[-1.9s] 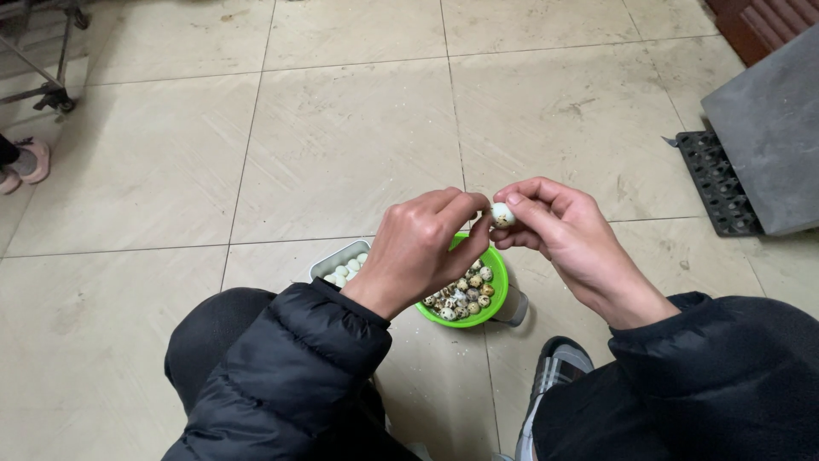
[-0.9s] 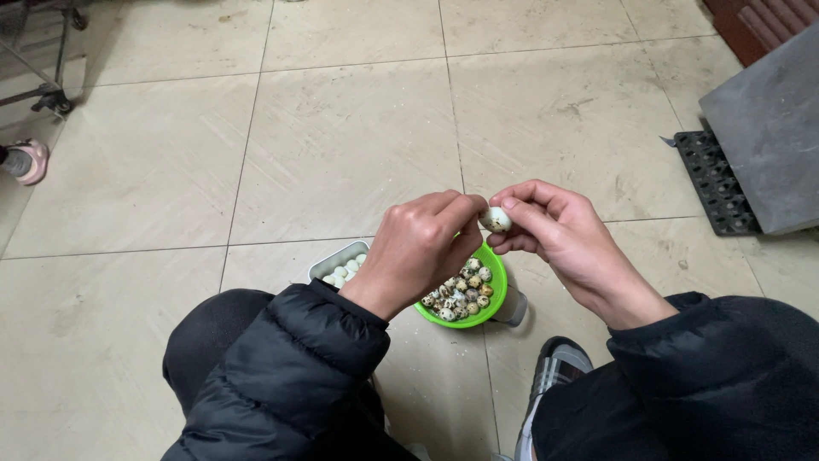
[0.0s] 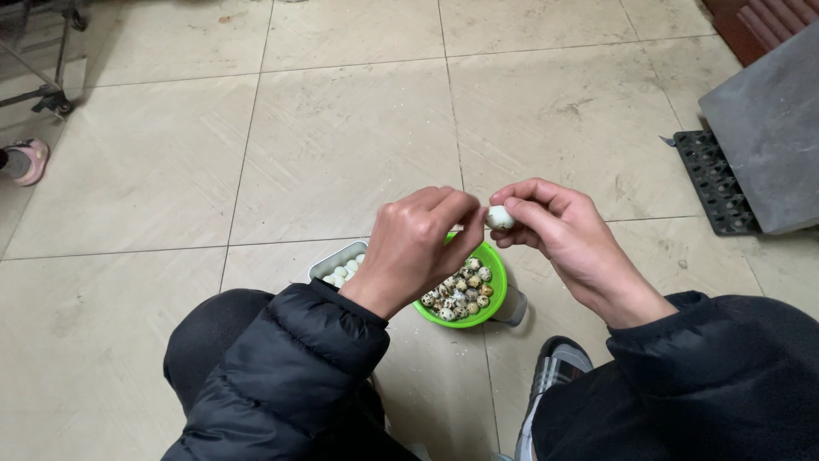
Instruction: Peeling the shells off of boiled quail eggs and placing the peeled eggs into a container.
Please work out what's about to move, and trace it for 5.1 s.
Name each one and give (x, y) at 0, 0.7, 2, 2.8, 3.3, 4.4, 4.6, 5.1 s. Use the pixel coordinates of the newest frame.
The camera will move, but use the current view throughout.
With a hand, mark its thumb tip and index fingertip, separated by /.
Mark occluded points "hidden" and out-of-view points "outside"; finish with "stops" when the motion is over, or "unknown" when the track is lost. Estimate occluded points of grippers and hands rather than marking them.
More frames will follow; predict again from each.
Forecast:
partly peeled quail egg: (500, 218) (536, 187) (527, 197) (496, 224) (487, 228) (487, 220) stops
left hand: (476, 211)/(473, 218) (432, 138)/(437, 133) (464, 187)/(467, 190) (482, 235)/(490, 212) (461, 231)/(467, 223) (470, 221)/(474, 216) stops
right hand: (509, 201)/(496, 202) (548, 178)/(533, 171) (543, 183)/(524, 182) (506, 212)/(495, 198) (499, 217)/(493, 212) (485, 231)/(495, 201) (489, 227)/(493, 197) (487, 228)/(491, 196)

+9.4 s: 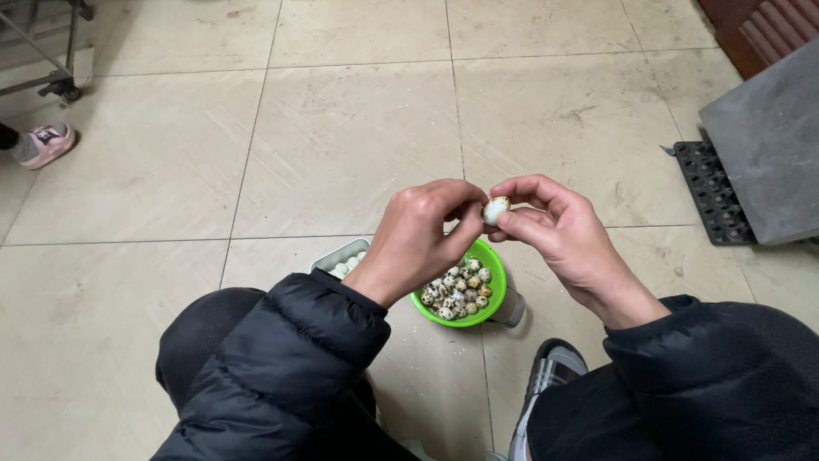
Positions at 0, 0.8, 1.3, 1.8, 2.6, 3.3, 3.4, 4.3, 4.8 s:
right hand: (499, 221)/(495, 191) (503, 223)/(496, 194) (505, 224)/(497, 197) (501, 225)/(496, 198) (500, 210)/(499, 185) (501, 209)/(500, 188) (501, 208)/(499, 188) (504, 206)/(506, 186) (507, 205)/(508, 185)

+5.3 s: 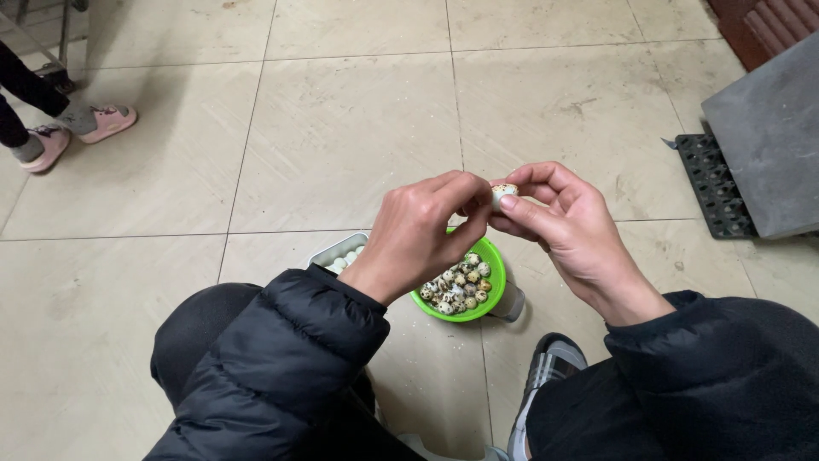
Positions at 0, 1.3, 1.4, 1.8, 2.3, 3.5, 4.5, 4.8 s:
left hand: (485, 207)/(484, 205) (492, 205)/(494, 192) (489, 206)/(486, 202) (490, 216)/(500, 194) (482, 221)/(491, 213) (480, 219)/(488, 213) (485, 205)/(485, 200) (484, 207)/(483, 200)
right hand: (508, 199)/(515, 180) (507, 201)/(502, 166) (509, 200)/(505, 178) (509, 196)/(499, 181) (505, 204)/(495, 189) (508, 200)/(497, 186) (494, 213)/(506, 181) (494, 214)/(504, 185)

